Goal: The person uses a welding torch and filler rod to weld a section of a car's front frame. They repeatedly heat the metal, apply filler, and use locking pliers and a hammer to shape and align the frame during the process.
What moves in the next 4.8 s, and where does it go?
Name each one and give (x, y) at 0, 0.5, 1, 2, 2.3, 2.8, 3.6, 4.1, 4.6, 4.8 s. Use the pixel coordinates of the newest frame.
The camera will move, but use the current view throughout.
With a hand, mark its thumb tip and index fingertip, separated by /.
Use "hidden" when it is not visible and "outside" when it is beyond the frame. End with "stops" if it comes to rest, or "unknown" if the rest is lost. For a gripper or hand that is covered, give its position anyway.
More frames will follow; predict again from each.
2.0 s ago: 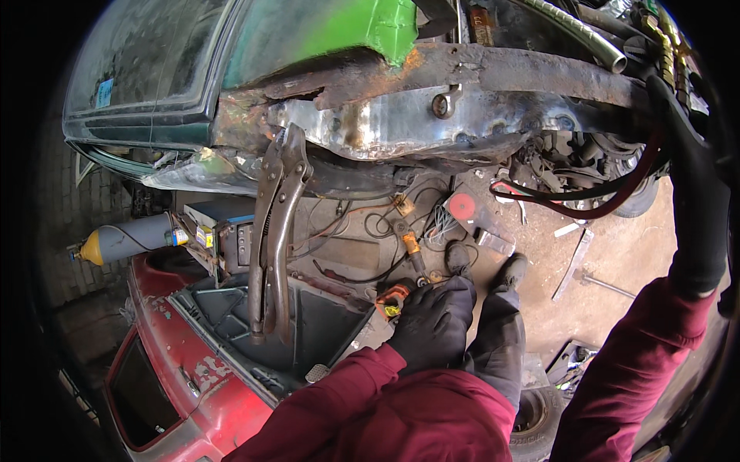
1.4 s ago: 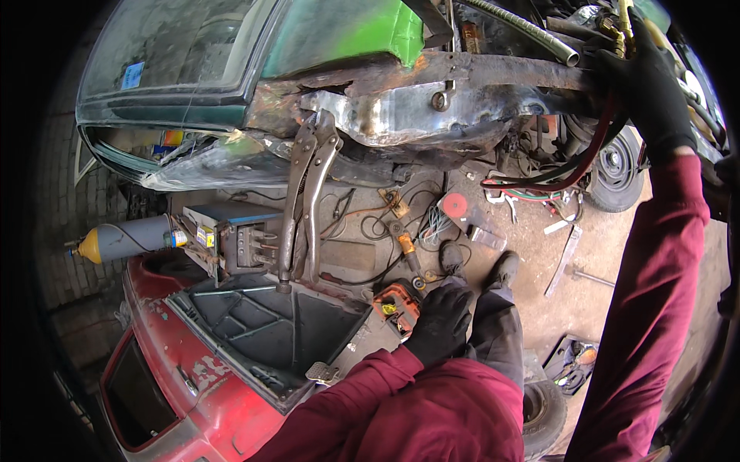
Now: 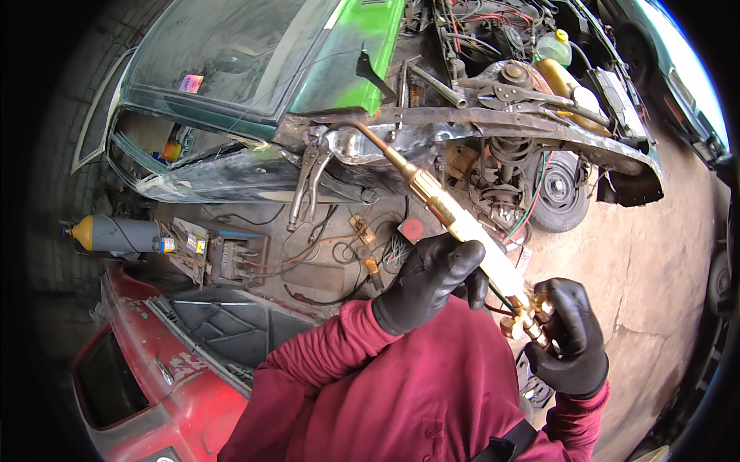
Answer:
brass welding torch with hoses: (460, 225) (500, 226) (579, 189) (603, 214) (605, 211) (567, 211) (505, 269) (483, 299) (477, 294) (478, 291)
orange lighter: hidden hidden hidden hidden hidden (448, 218) (397, 221) (397, 223) (385, 243) (384, 247)
left hand: (470, 246)/(493, 265) (518, 250)/(516, 272) (426, 94)/(420, 93) (431, 86)/(423, 83) (437, 85)/(430, 82) (448, 228)/(451, 209) (404, 217)/(414, 214) (378, 213)/(407, 208) (367, 224)/(387, 242) (371, 231)/(388, 249)
right hand: (540, 343)/(546, 284) (523, 334)/(531, 305) (566, 325)/(581, 298) (581, 346)/(593, 320) (580, 345)/(594, 319) (559, 348)/(574, 319) (527, 370)/(535, 344) (523, 378)/(523, 357) (522, 375)/(517, 353) (521, 371)/(517, 349)

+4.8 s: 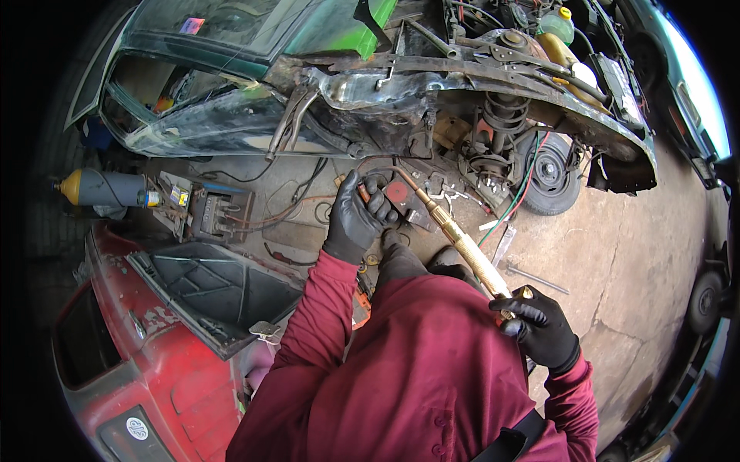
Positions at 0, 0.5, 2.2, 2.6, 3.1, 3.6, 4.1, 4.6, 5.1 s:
brass welding torch with hoses: (458, 239) (448, 234) (465, 222) (473, 209) (474, 209) (476, 209) (477, 209) (476, 207) (473, 203)
orange lighter: (364, 193) (428, 239) (447, 241) (478, 281) (478, 282) (480, 282) (481, 283) (481, 280) (479, 275)
left hand: (352, 173)/(367, 192) (439, 241)/(442, 243) (471, 245)/(461, 243) (492, 296)/(507, 266) (494, 291)/(505, 269) (495, 291)/(505, 268) (496, 292)/(506, 267) (496, 290)/(506, 266) (496, 285)/(502, 262)
right hand: (501, 332)/(496, 308) (485, 316)/(480, 295) (509, 282)/(506, 273) (516, 267)/(507, 261) (516, 266)/(508, 262) (516, 267)/(509, 263) (517, 269)/(509, 264) (518, 263)/(510, 258) (515, 260)/(508, 254)

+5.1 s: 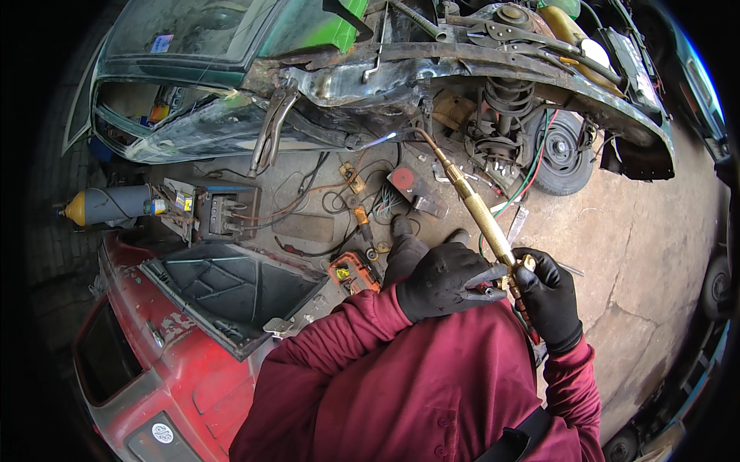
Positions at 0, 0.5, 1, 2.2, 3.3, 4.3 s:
brass welding torch with hoses: (474, 204) (473, 200) (475, 192) (464, 190) (423, 218) (439, 170)
orange lighter: (479, 288) (479, 282) (419, 215) (295, 16) stops
left hand: (498, 294)/(505, 271) (495, 289)/(503, 264) (448, 238)/(438, 185) (243, 99)/(238, 76) (401, 287)/(398, 294) (391, 205)/(403, 206)
right hand: (520, 267)/(514, 257) (520, 262)/(511, 253) (520, 257)/(514, 252) (494, 259)/(493, 253) (468, 250)/(472, 243) (454, 210)/(460, 198)

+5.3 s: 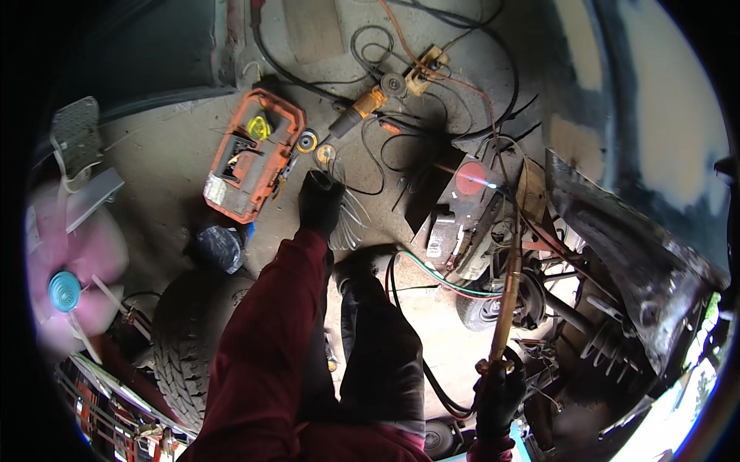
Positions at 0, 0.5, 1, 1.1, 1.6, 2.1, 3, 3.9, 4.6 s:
brass welding torch with hoses: (509, 289) (512, 374) (529, 401) (532, 396) (561, 385) (585, 406) (600, 422) (613, 448) (687, 394)
coiled filler wire: (343, 210) (311, 321) (290, 380) (310, 408) outside hidden hidden hidden hidden
left hand: (336, 188)/(331, 184) (303, 274)/(301, 224) (316, 278)/(326, 266) (357, 316)/(354, 303) (507, 457)/(514, 443) unknown
right hand: (499, 361)/(501, 350) (490, 448)/(505, 425) outside/(494, 449) outside/(492, 447) (514, 458)/(510, 439) outside outside unknown

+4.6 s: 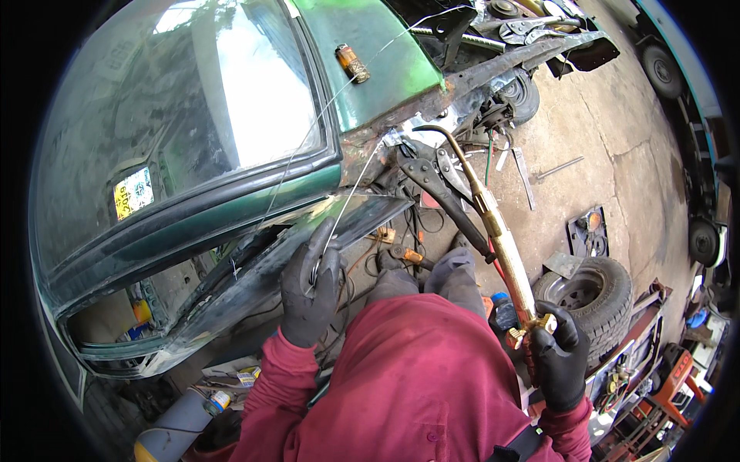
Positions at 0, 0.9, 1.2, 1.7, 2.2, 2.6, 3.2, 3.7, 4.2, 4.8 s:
brass welding torch with hoses: (490, 216) (484, 213) (483, 211) (483, 209) (552, 217) (578, 227) (589, 238) (588, 236) (579, 221) (515, 214)
coiled filler wire: (323, 254) (325, 259) (325, 257) (325, 258) (497, 324) (571, 326) (577, 335) (578, 332) (547, 322) (330, 280)
left hand: (324, 256)/(326, 221) (327, 259)/(330, 221) (326, 264)/(334, 222) (322, 262)/(326, 222) (503, 332)/(521, 299) (583, 341)/(599, 296) (580, 343)/(595, 314) (585, 340)/(595, 312) (562, 332)/(582, 280) (335, 279)/(339, 246)
right hand: (536, 331)/(536, 307) (550, 307)/(539, 291) (552, 307)/(542, 290) (554, 306)/(545, 287) (590, 316)/(583, 304) (599, 321)/(589, 318) (605, 317)/(595, 309) (605, 316)/(595, 308) (602, 318)/(593, 310) (571, 318)/(563, 296)

